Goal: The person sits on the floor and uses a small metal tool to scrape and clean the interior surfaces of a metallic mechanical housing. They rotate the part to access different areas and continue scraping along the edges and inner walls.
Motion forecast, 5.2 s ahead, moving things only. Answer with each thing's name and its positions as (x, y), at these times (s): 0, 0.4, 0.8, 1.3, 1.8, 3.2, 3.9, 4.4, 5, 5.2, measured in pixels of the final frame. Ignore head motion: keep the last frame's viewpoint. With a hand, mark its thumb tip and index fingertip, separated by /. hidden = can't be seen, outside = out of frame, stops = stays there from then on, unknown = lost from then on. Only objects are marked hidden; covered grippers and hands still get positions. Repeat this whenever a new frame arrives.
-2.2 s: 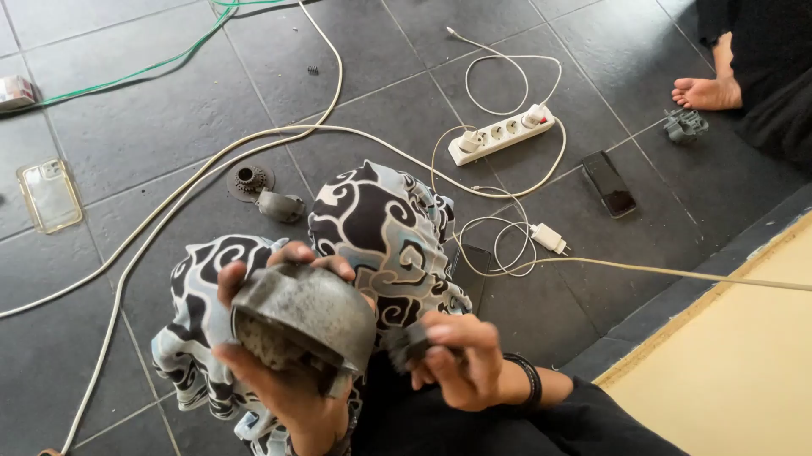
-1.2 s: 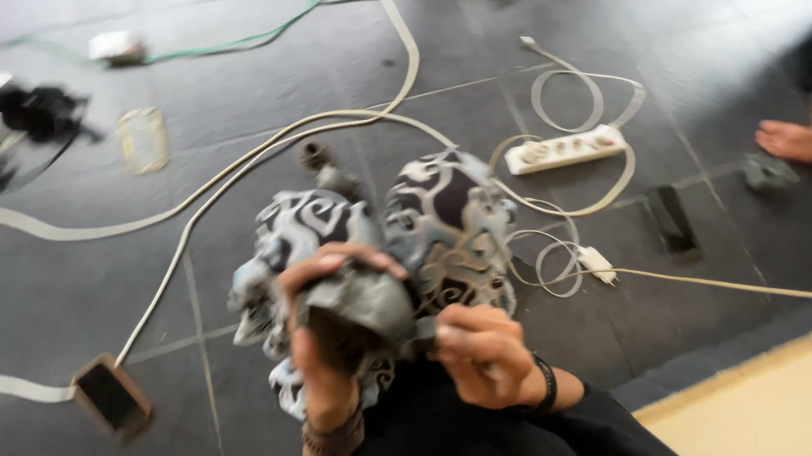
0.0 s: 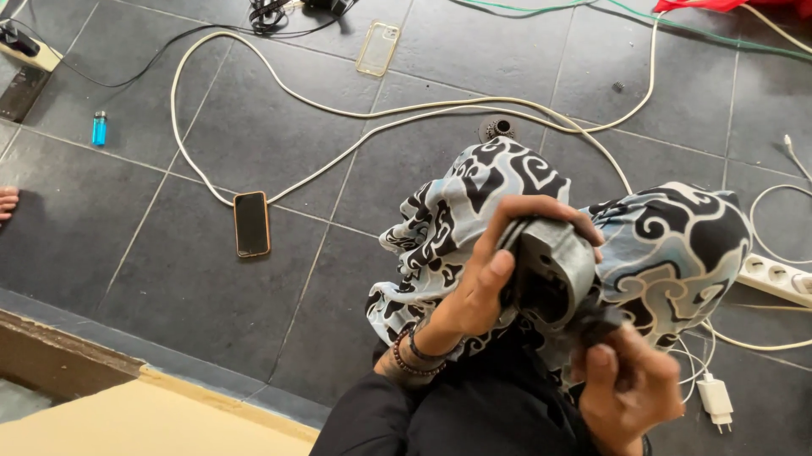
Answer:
gray metal mechanical housing: (549, 272) (557, 273) (563, 277) (562, 276) (566, 276) (582, 278) (591, 286) (588, 285) (580, 279) (582, 280)
small dark wire brush: (599, 326) (592, 332) (600, 331) (599, 324) (593, 329) (598, 333) (614, 322) (603, 321) (573, 332) (579, 326)
left hand: (507, 258)/(566, 216) (518, 257)/(578, 219) (527, 259)/(588, 225) (522, 261)/(580, 226) (527, 261)/(582, 228) (551, 263)/(603, 219) (574, 280)/(609, 243) (566, 276)/(607, 238) (552, 267)/(597, 235) (553, 266)/(596, 233)
right hand: (602, 351)/(622, 338) (599, 357)/(616, 347) (605, 358)/(626, 347) (602, 350)/(621, 340) (599, 356)/(615, 347) (600, 357)/(621, 354) (618, 350)/(639, 343) (607, 345)/(630, 337) (577, 355)/(593, 341) (584, 351)/(603, 335)

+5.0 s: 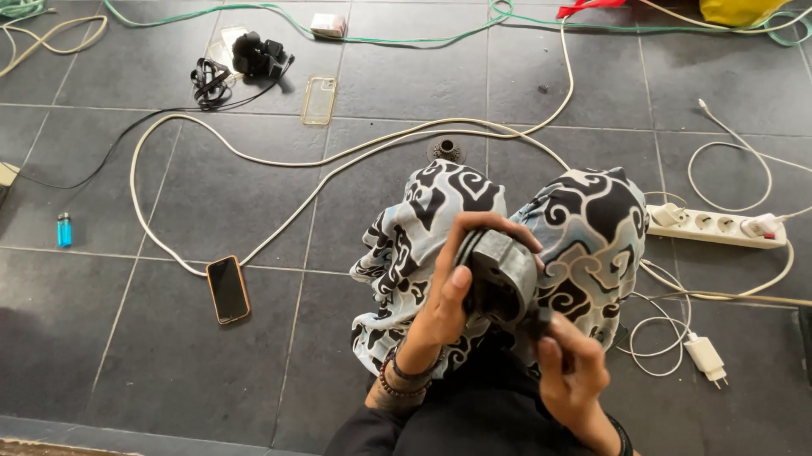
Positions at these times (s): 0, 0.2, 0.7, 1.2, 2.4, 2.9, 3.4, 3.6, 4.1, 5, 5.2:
gray metal mechanical housing: (497, 275) (498, 275) (500, 279) (493, 275) (396, 271) (408, 263) (420, 251) (427, 249) (422, 246) (449, 250) (460, 251)
small dark wire brush: (539, 323) (542, 316) (530, 311) (544, 295) (493, 292) (475, 309) (520, 285) (533, 277) (489, 298) (518, 307) (524, 311)
left hand: (465, 270)/(508, 232) (464, 269)/(506, 231) (477, 276)/(509, 242) (465, 285)/(502, 235) (346, 281)/(368, 226) (351, 254)/(385, 213) (363, 241)/(397, 203) (375, 237)/(407, 200) (364, 226)/(403, 200) (392, 226)/(432, 195) (398, 234)/(437, 195)
right hand: (548, 344)/(559, 328) (552, 339)/(564, 320) (544, 332)/(553, 319) (561, 322)/(574, 307) (504, 305)/(524, 281) (475, 299)/(491, 283) (527, 268)/(538, 266) (543, 263)/(548, 255) (495, 297)/(505, 288) (516, 316)/(538, 302) (520, 321)/(543, 314)

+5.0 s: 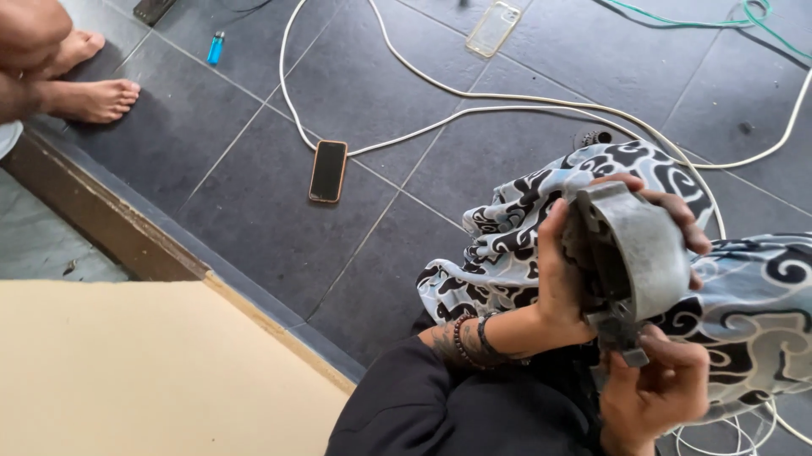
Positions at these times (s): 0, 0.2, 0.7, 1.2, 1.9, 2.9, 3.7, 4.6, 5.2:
gray metal mechanical housing: (624, 256) (629, 261) (668, 258) (671, 278) (683, 285) (672, 291) (667, 292) (658, 284) (636, 279)
small dark wire brush: (624, 342) (625, 349) (640, 360) (650, 380) (718, 405) (710, 357) (716, 338) (753, 367) (716, 338)
left hand: (568, 200)/(644, 191) (565, 210)/(639, 192) (613, 224)/(696, 185) (619, 263)/(699, 187) (649, 302)/(684, 204) (655, 343)/(663, 243) (644, 348)/(672, 241) (640, 327)/(672, 233) (606, 320)/(655, 231)
right hand: (620, 350)/(647, 349) (619, 357)/(642, 362) (645, 352)/(663, 359) (634, 376)/(674, 388) (710, 420)/(773, 427) (706, 388)/(735, 374) (698, 370)/(719, 345) (738, 376)/(767, 366) (694, 360)/(721, 348)

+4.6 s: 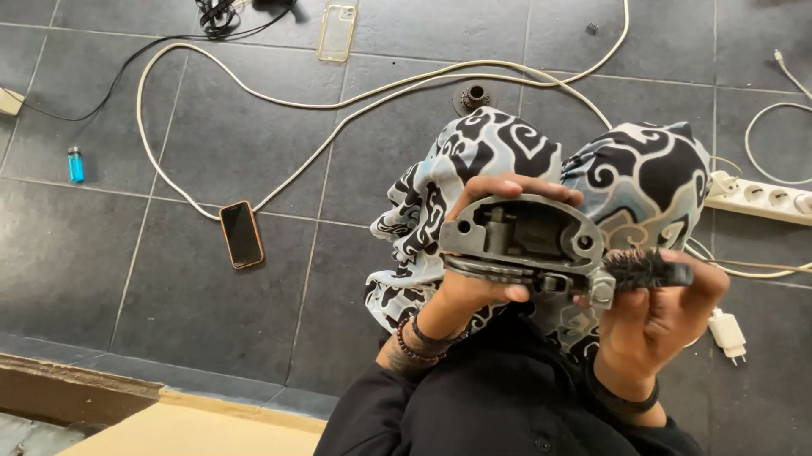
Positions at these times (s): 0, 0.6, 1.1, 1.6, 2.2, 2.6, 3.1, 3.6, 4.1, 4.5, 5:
gray metal mechanical housing: (523, 248) (505, 251) (519, 262) (528, 273) (629, 282) (605, 294) (592, 266) (585, 267) (600, 269) (620, 243) (613, 236)
small dark wire brush: (648, 271) (609, 260) (609, 251) (601, 252) (754, 310) (721, 283) (631, 277) (635, 278) (677, 258) (630, 283) (581, 300)
left hand: (523, 296)/(517, 196) (491, 304)/(507, 197) (511, 311)/(519, 211) (526, 330)/(523, 231) (609, 356)/(621, 216) (620, 351)/(637, 243) (604, 328)/(610, 195) (599, 333)/(610, 191) (604, 339)/(626, 192) (613, 355)/(637, 167) (608, 327)/(633, 173)
right hand: (638, 287)/(661, 263) (599, 289)/(618, 265) (600, 295)/(595, 274) (588, 298)/(607, 255) (715, 323)/(671, 283) (756, 349)/(696, 237) (653, 296)/(652, 283) (655, 295)/(650, 284) (691, 278)/(681, 271) (654, 300)/(644, 284) (610, 324)/(594, 304)

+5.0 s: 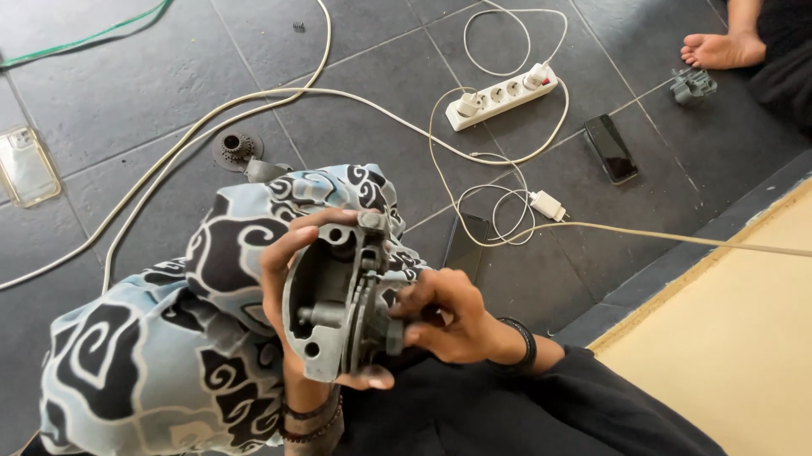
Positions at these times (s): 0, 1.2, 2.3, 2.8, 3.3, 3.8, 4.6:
gray metal mechanical housing: (335, 300) (311, 299) (316, 291) (314, 295) stops
small dark wire brush: (387, 329) (373, 319) (379, 292) (378, 297) (384, 298) (377, 324) (378, 298)
left hand: (386, 381)/(312, 232) (360, 357)/(285, 245) (370, 353)/(288, 240) (366, 355)/(282, 241) (375, 361)/(284, 241) (372, 361)/(293, 245) (351, 356)/(289, 245)
right hand: (414, 341)/(406, 316) (396, 324)/(392, 304) (399, 305)/(409, 293) (397, 309)/(413, 298) (405, 304)/(407, 292) (393, 321)/(394, 303) (393, 309)/(390, 289)

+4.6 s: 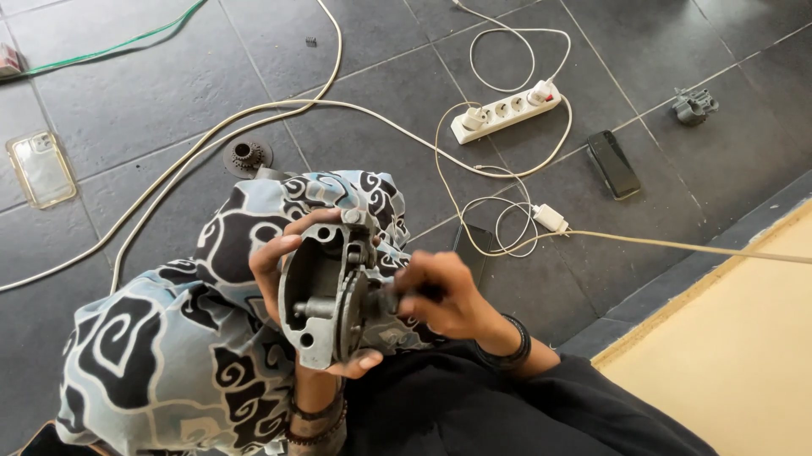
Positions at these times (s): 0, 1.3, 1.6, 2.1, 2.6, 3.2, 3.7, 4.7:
small dark wire brush: (383, 300) (386, 315) (387, 316) (393, 272) (386, 315) (386, 325) (384, 275) (385, 293)
left hand: (357, 350)/(301, 242) (365, 348)/(299, 249) (342, 339)/(295, 253) (397, 359)/(304, 243) (333, 339)/(289, 257) (382, 350)/(299, 251) (343, 356)/(294, 255) (331, 341)/(299, 253)
right hand: (398, 310)/(395, 291) (398, 322)/(398, 304) (398, 322)/(400, 303) (402, 284)/(412, 277) (396, 323)/(395, 303) (398, 332)/(397, 311) (398, 279)/(407, 277) (403, 299)/(406, 285)

